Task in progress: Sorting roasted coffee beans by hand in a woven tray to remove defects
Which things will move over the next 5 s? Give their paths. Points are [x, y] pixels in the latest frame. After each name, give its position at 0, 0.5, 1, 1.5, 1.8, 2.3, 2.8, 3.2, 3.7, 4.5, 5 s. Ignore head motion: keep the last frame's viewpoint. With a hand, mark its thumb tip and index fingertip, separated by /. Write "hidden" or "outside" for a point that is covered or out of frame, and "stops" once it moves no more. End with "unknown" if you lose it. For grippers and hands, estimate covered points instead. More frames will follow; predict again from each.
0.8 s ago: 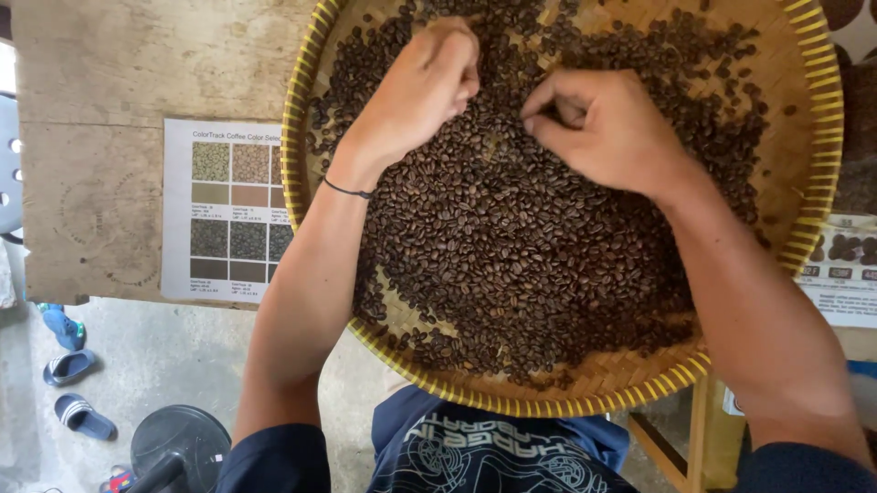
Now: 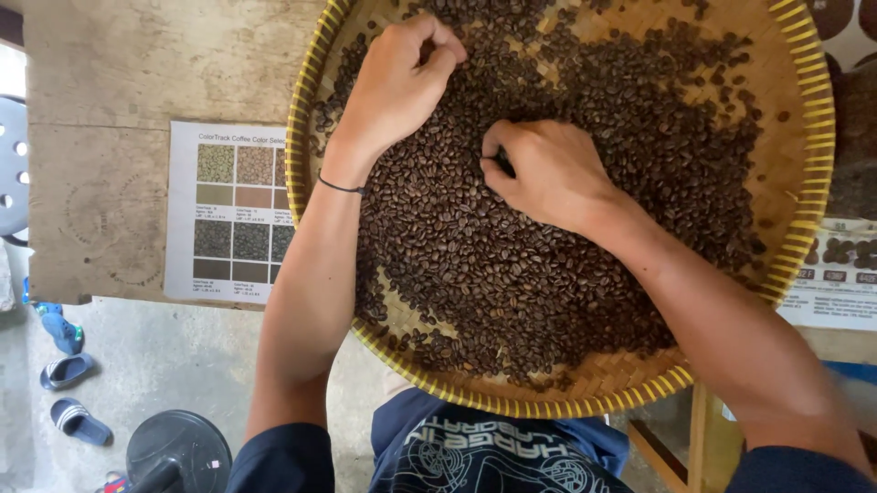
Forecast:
small handful of roasted coffee beans: hidden hidden [499, 104] [493, 90] [479, 77] [457, 54] [435, 32] hidden hidden hidden [493, 75]
left hand: [446, 48]/[463, 61] [480, 36]/[494, 50] [513, 38]/[547, 79] [499, 31]/[519, 67] [471, 4]/[485, 7] [490, 4]/[487, 18] [445, 7]/outside [470, 10]/outside outside/[444, 35] [434, 11]/[437, 33] [508, 27]/[530, 54]
right hand: [489, 157]/[489, 149] [521, 130]/[516, 138] [541, 92]/[543, 86] [531, 100]/[511, 102] [526, 123]/[520, 81] [581, 72]/[571, 59] [564, 86]/[568, 63] [574, 93]/[550, 87] [551, 50]/[534, 33] [513, 41]/[505, 24] [562, 71]/[564, 41]

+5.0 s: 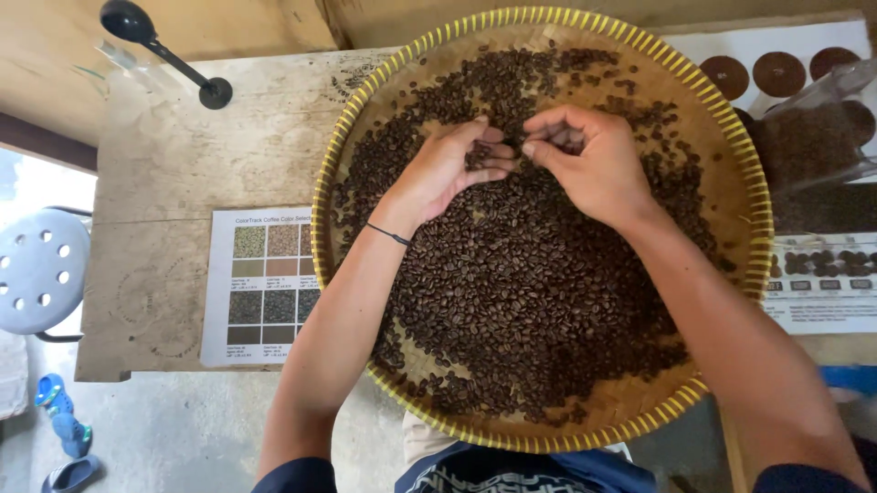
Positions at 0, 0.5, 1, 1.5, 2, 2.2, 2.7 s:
small handful of roasted coffee beans: [477, 155] [502, 156] hidden hidden hidden hidden hidden
left hand: [484, 120]/[504, 137] [488, 102]/[523, 135] [586, 164]/[591, 118] [565, 125]/[586, 101] [592, 206]/[584, 145] [592, 208]/[581, 145] [557, 210]/[565, 166]
right hand: [528, 147]/[527, 126] [564, 125]/[549, 112] [579, 115]/[507, 131] [540, 169]/[560, 198] outside outside [752, 147]/[720, 137]

